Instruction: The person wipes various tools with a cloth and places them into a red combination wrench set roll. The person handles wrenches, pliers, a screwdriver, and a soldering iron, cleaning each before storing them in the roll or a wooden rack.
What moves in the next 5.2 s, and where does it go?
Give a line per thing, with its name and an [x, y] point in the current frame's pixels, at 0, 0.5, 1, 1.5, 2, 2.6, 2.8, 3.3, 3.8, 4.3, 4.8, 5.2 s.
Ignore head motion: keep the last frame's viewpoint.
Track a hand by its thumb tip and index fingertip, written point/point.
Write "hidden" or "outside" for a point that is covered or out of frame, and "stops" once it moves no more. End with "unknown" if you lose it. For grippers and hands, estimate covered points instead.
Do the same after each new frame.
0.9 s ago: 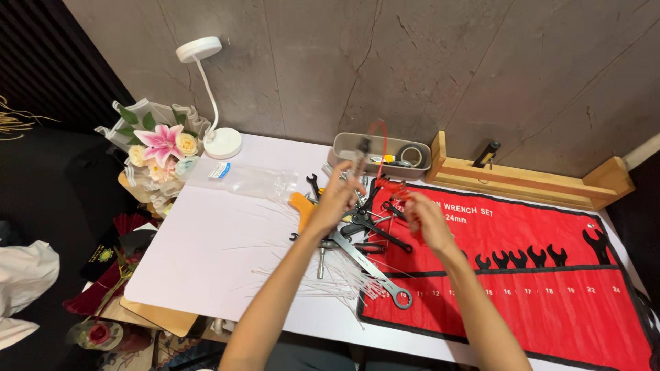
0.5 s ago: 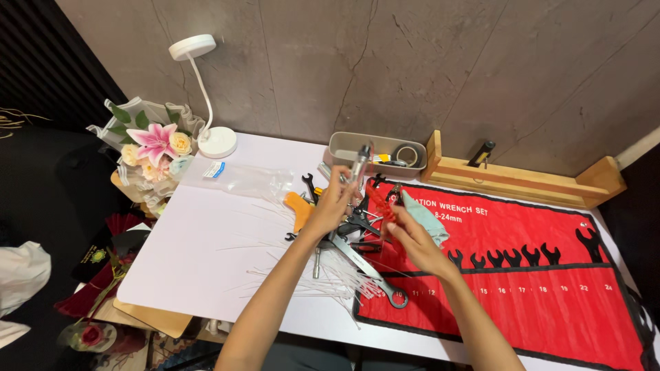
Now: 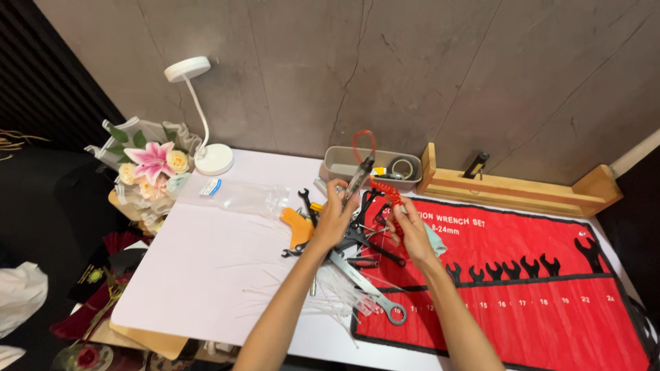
circuit tester with red coiled cord: [369, 181] [376, 191] [381, 196] [369, 187] [379, 194] [353, 173] [361, 175] [385, 193] [389, 211] [390, 227] [386, 223] [384, 190]
small black combination wrench: hidden hidden hidden hidden hidden [400, 241] [400, 241] [400, 241] [400, 241] [420, 249] [442, 259] [435, 277]
left hand: [352, 196]/[345, 187] [364, 200]/[358, 194] [366, 204]/[362, 197] [359, 201]/[356, 195] [364, 207]/[359, 193] [339, 194]/[338, 189] [347, 195]/[345, 191] [370, 204]/[365, 180] [368, 212]/[375, 187] [368, 227]/[370, 215] [367, 225]/[369, 212] [362, 199]/[365, 181]
right hand: [397, 209]/[388, 199] [395, 208]/[383, 208] [398, 210]/[384, 206] [392, 219]/[386, 220] [402, 214]/[395, 225] [423, 203]/[413, 208] [420, 203]/[409, 209] [397, 214]/[395, 215] [407, 211]/[402, 214] [394, 236]/[401, 221] [425, 216]/[435, 208] [418, 214]/[409, 216]

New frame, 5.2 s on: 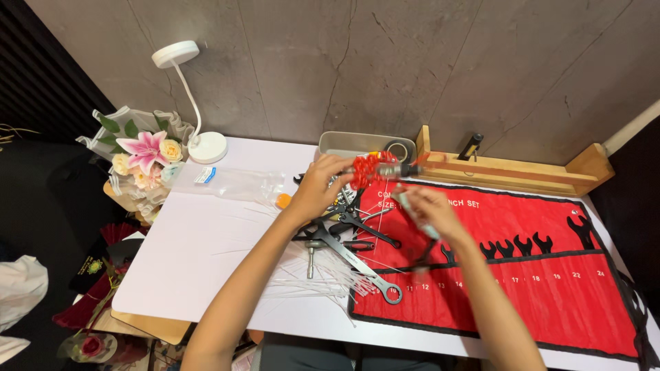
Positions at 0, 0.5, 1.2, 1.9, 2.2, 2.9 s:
circuit tester with red coiled cord: [373, 169] [359, 158] [378, 191] [426, 177] [459, 166] [536, 156]
small black combination wrench: [426, 255] [399, 253] [399, 253] [399, 253] [399, 253] hidden
left hand: [351, 178]/[355, 161] [344, 173]/[337, 166] [351, 196]/[361, 190] [405, 184]/[403, 179] [434, 177]/[437, 170] [514, 160]/[531, 147]
right hand: [408, 194]/[399, 197] [371, 226]/[367, 224] [414, 213]/[409, 195] [432, 191]/[431, 182] [470, 185]/[464, 169] [548, 162]/[534, 158]

